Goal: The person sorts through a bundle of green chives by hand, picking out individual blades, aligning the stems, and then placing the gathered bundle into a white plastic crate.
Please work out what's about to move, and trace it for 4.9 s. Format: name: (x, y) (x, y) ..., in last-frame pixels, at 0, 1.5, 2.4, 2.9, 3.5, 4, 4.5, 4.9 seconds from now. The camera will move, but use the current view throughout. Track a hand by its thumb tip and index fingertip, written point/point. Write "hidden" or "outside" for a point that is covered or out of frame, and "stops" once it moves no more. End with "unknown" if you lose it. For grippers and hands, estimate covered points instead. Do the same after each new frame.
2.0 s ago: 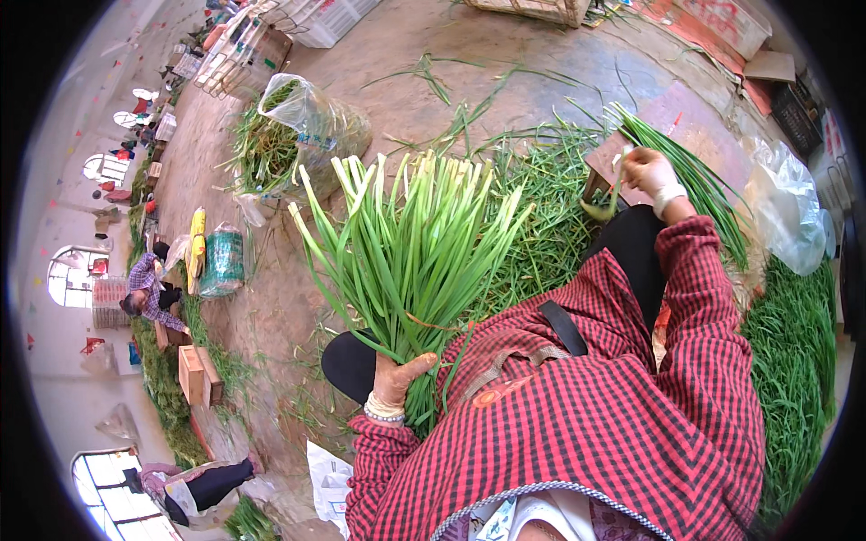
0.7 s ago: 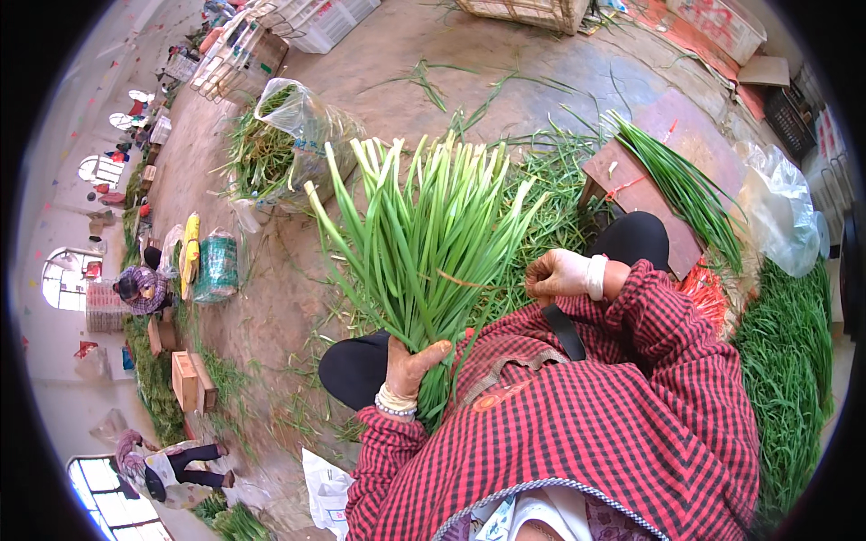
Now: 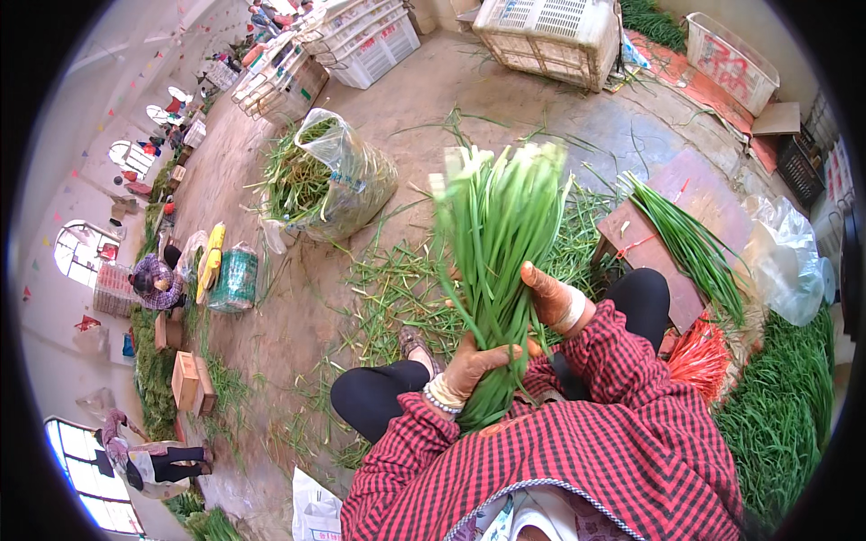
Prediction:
bundle of green chives: (497, 264) (470, 342) (484, 355) (502, 354) (499, 363) (504, 369) (496, 368) (500, 350)
thin chive blade: hidden hidden (494, 266) (550, 241) (536, 176) hidden hidden hidden
single chive stalk: hidden hidden hidden (529, 313) (528, 320) (537, 308) (573, 267) hidden
left hand: (514, 347)/(519, 325) (402, 307)/(430, 250) (402, 318)/(420, 270) (420, 297)/(445, 268) (414, 323)/(444, 286) (409, 328)/(439, 297) (408, 311)/(443, 274) (451, 286)/(473, 271)
right hand: (523, 266)/(478, 272) (484, 381)/(475, 351) (464, 287)/(457, 266) (508, 244)/(500, 227) (512, 163)/(508, 150) (527, 317)/(521, 296) (575, 259)/(568, 258) (510, 298)/(502, 294)

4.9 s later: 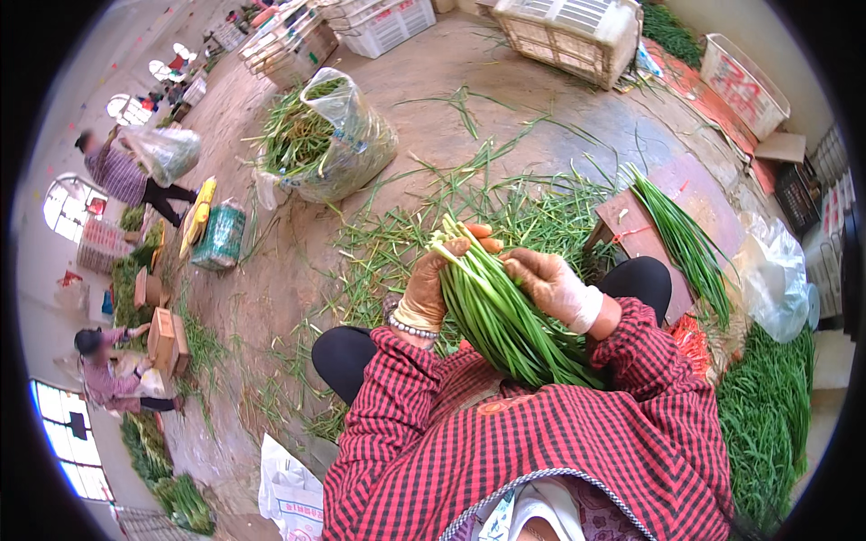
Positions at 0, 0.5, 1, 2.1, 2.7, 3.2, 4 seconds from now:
bundle of green chives: (498, 314) (519, 317) (514, 315) (489, 306) (418, 251) (420, 233) (407, 275)
left hand: (457, 240)/(478, 230) (456, 234)/(479, 222) (459, 240)/(481, 229) (431, 234)/(435, 214) (323, 233)/(335, 220) (302, 258)/(310, 240) (267, 286)/(272, 277)
right hand: (512, 262)/(503, 259) (459, 269)/(429, 216) (464, 273)/(443, 233) (489, 307)/(461, 244) (479, 257)/(465, 215) (449, 320)/(432, 279) (483, 328)/(475, 315)

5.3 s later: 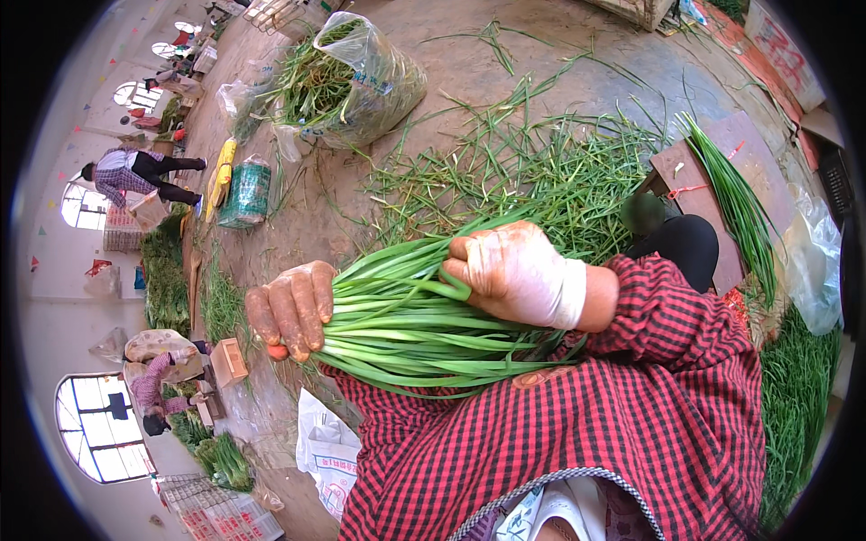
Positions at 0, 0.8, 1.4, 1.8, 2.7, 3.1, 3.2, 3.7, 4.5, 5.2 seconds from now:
bundle of green chives: (413, 318) (392, 309) (384, 230) (414, 198) (587, 187) (647, 205) (648, 215) (662, 244) (673, 221) (637, 225)
left hand: (273, 358)/(267, 340) (242, 377)/(234, 361) (255, 275)/(264, 264) (310, 248)/(316, 233) (473, 151)/(459, 143) (615, 216)/(610, 195) (575, 212)/(575, 203) (500, 132)/(493, 123) (647, 147)/(639, 98) (627, 165)/(617, 108)
right hand: (461, 290)/(468, 274) (462, 371)/(438, 354) (553, 217)/(552, 197) (485, 230)/(478, 151) (488, 231)/(507, 126) (713, 135)/(697, 108) (738, 154)/(715, 133) (747, 189)/(727, 164) (686, 166)/(640, 136) (639, 186)/(581, 178)

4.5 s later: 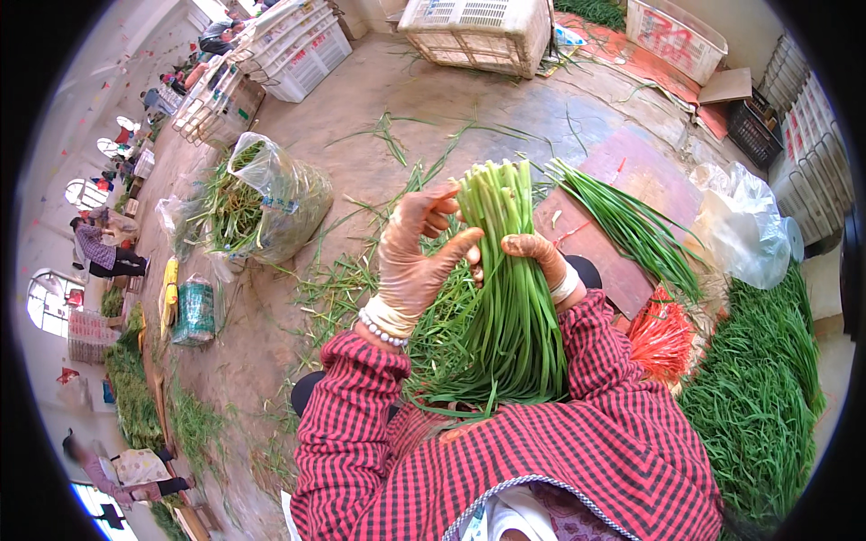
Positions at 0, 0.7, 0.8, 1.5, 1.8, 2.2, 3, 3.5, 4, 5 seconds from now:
bundle of green chives: (514, 291) (468, 311) (458, 317) (346, 279) (342, 278) (325, 301) (501, 157) (631, 176) (614, 205) (607, 199)
left hand: (470, 236)/(451, 197) (432, 273)/(440, 209) (429, 273)/(439, 212) (211, 292)/(219, 284) (210, 295)/(221, 283) (274, 273)/(265, 238) (475, 132)/(455, 69) (560, 235)/(555, 225) (570, 257)/(568, 229) (296, 351)/(291, 344)
right hand: (511, 240)/(470, 224) (452, 283)/(414, 286) (444, 285)/(411, 302) (542, 207)/(529, 202) (551, 190)/(529, 189) (471, 245)/(461, 180) (523, 201)/(518, 96) (626, 184)/(629, 160) (583, 205)/(602, 166) (616, 188)/(617, 183)

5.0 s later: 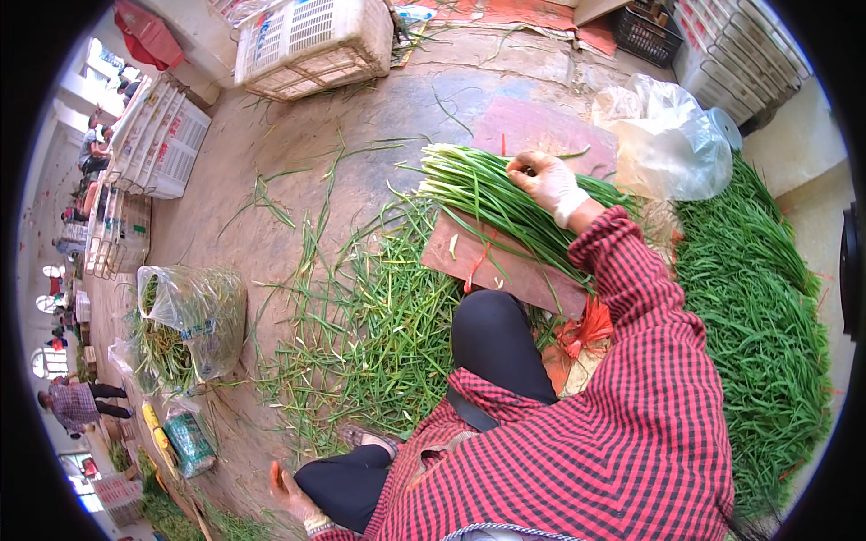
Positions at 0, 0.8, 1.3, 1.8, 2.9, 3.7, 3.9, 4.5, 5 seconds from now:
left hand: (284, 473)/(276, 467) (307, 480)/(297, 477) (306, 477)/(297, 475) (307, 478)/(299, 477) (301, 478)/(295, 479) (296, 483)/(300, 480) (289, 473)/(294, 470) (337, 503)/(338, 503) outside
right hand: (512, 177)/(511, 170) (422, 184)/(424, 187) (456, 155)/(450, 152) (449, 154)/(451, 155) (457, 131)/(456, 131) (415, 364)/(416, 356) (421, 345)/(429, 339) (430, 403)/(436, 399) (263, 380)/(278, 374)

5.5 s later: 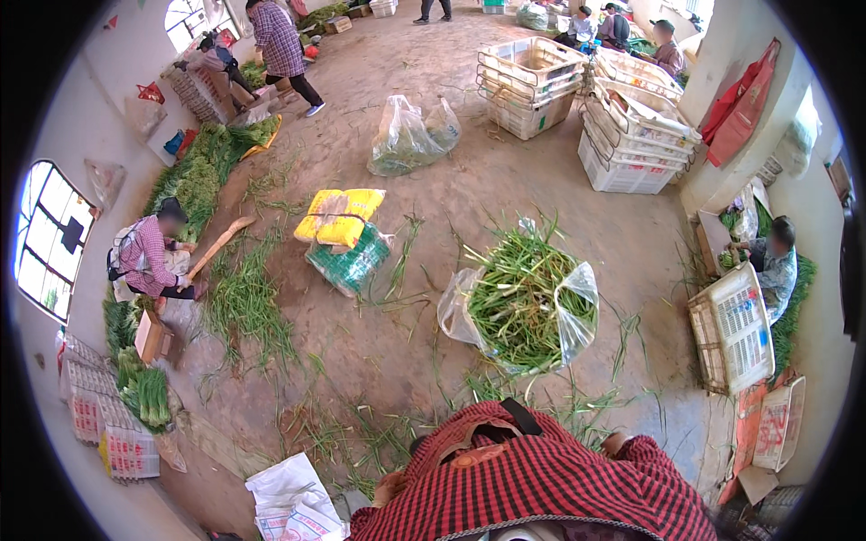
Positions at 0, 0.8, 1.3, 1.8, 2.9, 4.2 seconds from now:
left hand: (389, 480)/(396, 478) (287, 317)/(292, 320) (340, 213)/(342, 220) (360, 144)/(364, 152) (390, 74)/(389, 81) (486, 32)/(485, 35)
right hand: (593, 440)/(594, 446) (491, 336)/(495, 343) (506, 193)/(507, 200) (498, 185)/(499, 193) (487, 89)/(484, 94) (515, 48)/(514, 53)

